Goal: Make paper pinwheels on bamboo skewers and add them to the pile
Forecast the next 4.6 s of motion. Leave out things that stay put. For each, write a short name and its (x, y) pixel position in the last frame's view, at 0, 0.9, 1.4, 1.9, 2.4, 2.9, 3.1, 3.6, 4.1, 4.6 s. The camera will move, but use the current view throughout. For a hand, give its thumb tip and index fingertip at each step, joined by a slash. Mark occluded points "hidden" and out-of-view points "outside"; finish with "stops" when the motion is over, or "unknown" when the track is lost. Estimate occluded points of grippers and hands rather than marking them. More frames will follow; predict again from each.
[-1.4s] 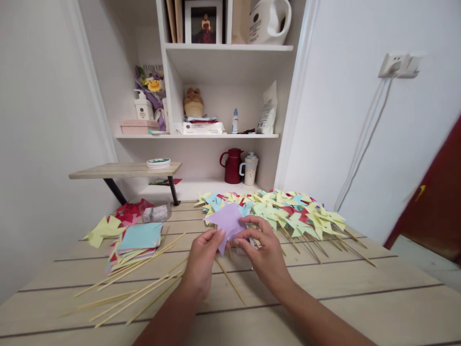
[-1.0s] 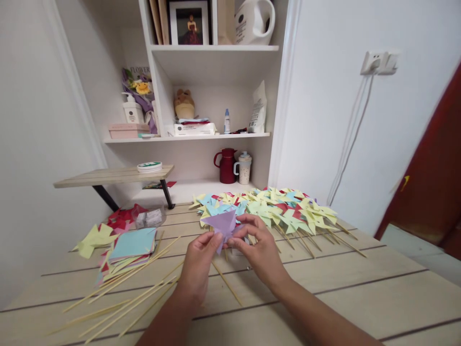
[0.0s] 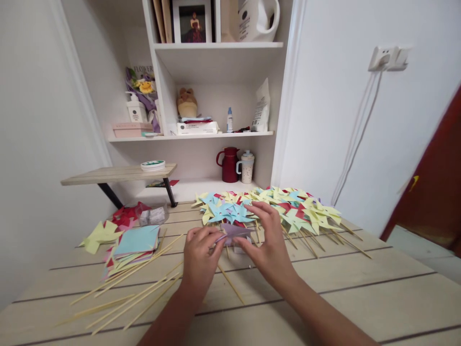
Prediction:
purple paper pinwheel: (233, 234) (241, 231) (239, 235) (238, 238) (230, 241) (227, 239) (225, 240) (228, 241) (228, 244) (224, 237)
left hand: (224, 237)/(228, 237) (220, 232)/(213, 215) (233, 235)/(235, 230) (233, 239)/(230, 237) (225, 235)/(225, 236) (222, 234)/(225, 235) (223, 235)/(225, 235) (226, 237)/(225, 238) (231, 240)/(230, 244) (219, 233)/(217, 235)
right hand: (236, 234)/(243, 209) (239, 233)/(238, 229) (237, 237)/(234, 231) (234, 240)/(232, 234) (245, 229)/(247, 209) (243, 238)/(238, 234) (243, 244)/(239, 237) (241, 248)/(234, 240) (237, 246)/(238, 250) (240, 243)/(238, 232)

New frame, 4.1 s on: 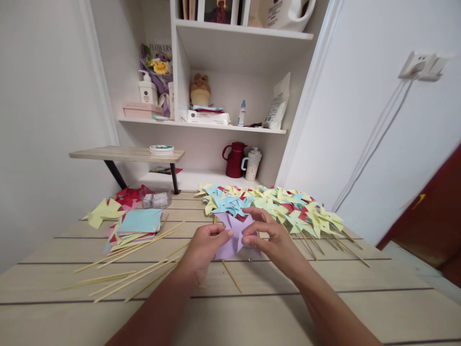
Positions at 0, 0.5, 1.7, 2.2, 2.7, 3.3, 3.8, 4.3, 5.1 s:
purple paper pinwheel: (233, 235) (229, 228) (230, 222) (230, 222) (233, 226) (239, 232) (249, 218) (241, 223) (223, 227)
left hand: (237, 231)/(234, 235) (225, 222)/(222, 225) (232, 224)/(228, 225) (234, 225)/(230, 225) (230, 228)/(232, 229) (234, 234)/(240, 235) (211, 209)/(217, 207) (242, 229)/(238, 227) (222, 221)/(220, 222)
right hand: (242, 237)/(243, 241) (246, 235)/(245, 223) (237, 229)/(239, 236) (237, 228)/(241, 236) (247, 223)/(251, 207) (244, 232)/(245, 235) (253, 218)/(252, 222) (245, 223)/(247, 230) (252, 224)/(253, 212)

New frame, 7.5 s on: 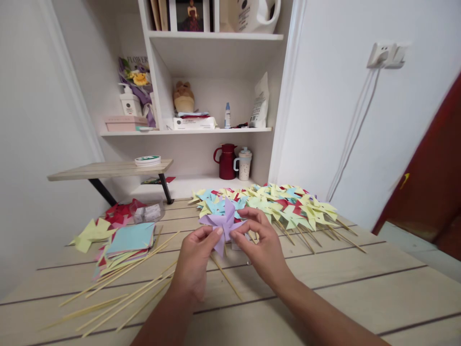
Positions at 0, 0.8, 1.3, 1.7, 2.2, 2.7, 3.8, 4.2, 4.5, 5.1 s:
purple paper pinwheel: (224, 227) (225, 226) (231, 226) (232, 227) (232, 231) (232, 235) (229, 228) (229, 230) (207, 216) (202, 216)
left hand: (225, 230)/(224, 231) (225, 229)/(222, 233) (231, 231)/(228, 235) (232, 232)/(229, 233) (227, 235)/(227, 224) (226, 235)/(232, 236) (227, 232)/(229, 227) (228, 232)/(229, 230) (208, 222)/(204, 218) (203, 222)/(198, 218)
right hand: (233, 232)/(236, 240) (236, 232)/(237, 204) (233, 235)/(234, 234) (235, 232)/(235, 234) (238, 233)/(234, 236) (237, 233)/(236, 238) (234, 233)/(233, 235) (233, 232)/(234, 236) (253, 214)/(249, 211) (254, 256)/(251, 258)

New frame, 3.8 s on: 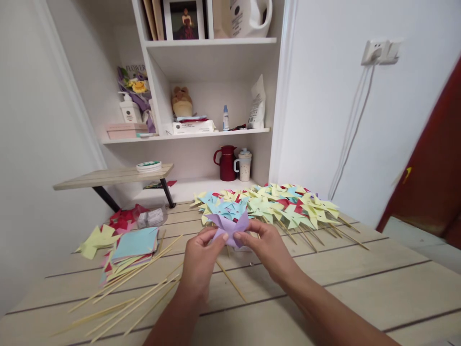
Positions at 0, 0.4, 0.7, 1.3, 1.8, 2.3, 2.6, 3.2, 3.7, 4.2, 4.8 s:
purple paper pinwheel: (230, 230) (231, 232) (209, 219) (204, 218) (199, 222) (194, 223) stops
left hand: (229, 234)/(231, 229) (229, 234)/(230, 232) (209, 225)/(206, 221) (205, 224)/(200, 221) (200, 225)/(195, 222) (195, 227)/(190, 225) stops
right hand: (235, 235)/(234, 237) (235, 234)/(235, 237) (253, 215)/(250, 212) (257, 257)/(254, 259) (253, 257)/(252, 262) (256, 265)/(257, 269) (253, 263)/(254, 264) (249, 259)/(248, 257) (257, 273)/(258, 276) (254, 281)/(259, 277) (252, 272)/(257, 273)

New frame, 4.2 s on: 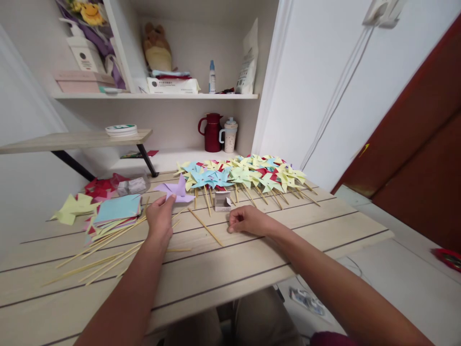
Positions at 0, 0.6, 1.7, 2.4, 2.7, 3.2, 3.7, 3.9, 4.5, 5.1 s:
right hand: (229, 233)/(234, 230) (228, 227)/(232, 227) (229, 219)/(229, 222) (232, 240)/(235, 238) (229, 237)/(233, 235) (227, 227)/(228, 229) (231, 217)/(230, 224) (232, 226)/(232, 226) (231, 233)/(229, 231) (230, 232)/(230, 232)

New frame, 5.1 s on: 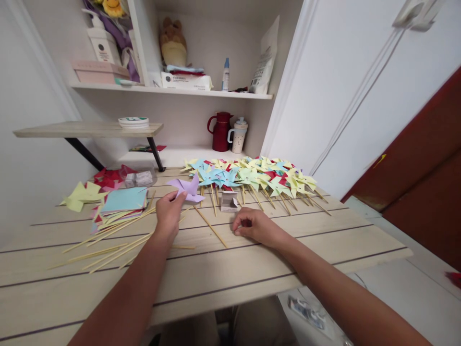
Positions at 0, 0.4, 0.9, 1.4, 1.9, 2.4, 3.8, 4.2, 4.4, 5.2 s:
purple paper pinwheel: (187, 189) (186, 190) (204, 189) (199, 185) (201, 184) (204, 185) (209, 187) (209, 187) (210, 187) (213, 191)
small metal thumbtack: hidden hidden (222, 199) (207, 195) (204, 197) (209, 195) hidden hidden hidden hidden
left hand: (187, 193)/(183, 192) (188, 193)/(186, 192) (202, 194)/(202, 192) (197, 191)/(196, 189) (199, 191)/(199, 190) (203, 192)/(203, 194) (210, 195)/(210, 197) (211, 194)/(210, 195) (210, 194)/(209, 194) (206, 195)/(207, 194)
right hand: (236, 233)/(235, 234) (236, 232)/(235, 234) (222, 199)/(223, 201) (207, 196)/(208, 196) (207, 198)/(207, 199) (211, 196)/(213, 198) (214, 198)/(216, 200) (214, 195)/(218, 198) (213, 195)/(218, 196) (212, 195)/(211, 191)

